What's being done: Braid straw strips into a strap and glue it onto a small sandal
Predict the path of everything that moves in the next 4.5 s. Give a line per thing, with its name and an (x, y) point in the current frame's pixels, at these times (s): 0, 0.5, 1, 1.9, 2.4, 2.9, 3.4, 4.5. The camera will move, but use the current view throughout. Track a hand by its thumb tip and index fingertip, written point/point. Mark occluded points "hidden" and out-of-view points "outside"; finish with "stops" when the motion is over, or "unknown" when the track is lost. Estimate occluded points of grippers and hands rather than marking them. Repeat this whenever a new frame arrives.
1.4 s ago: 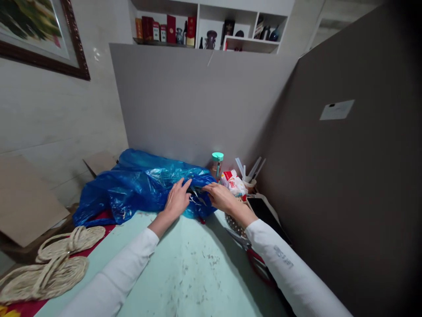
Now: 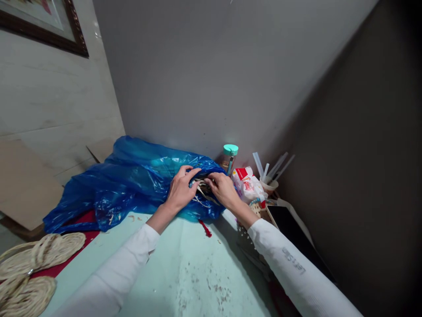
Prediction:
small bunch of straw strips: (202, 186) (202, 186) (202, 186) (204, 183) (207, 182) (206, 182) (206, 180) (214, 177)
left hand: (196, 181)/(201, 170) (191, 182)/(201, 171) (192, 182)/(200, 170) (194, 182)/(200, 181) (192, 182)/(197, 183) (194, 184)/(199, 185) (193, 187)/(203, 184) (195, 191)/(206, 187)
right hand: (205, 184)/(208, 182) (208, 185)/(209, 180) (210, 187)/(211, 181) (211, 184)/(209, 180) (220, 182)/(218, 180) (216, 181)/(214, 185) (216, 180)/(210, 179) (223, 170)/(224, 167)

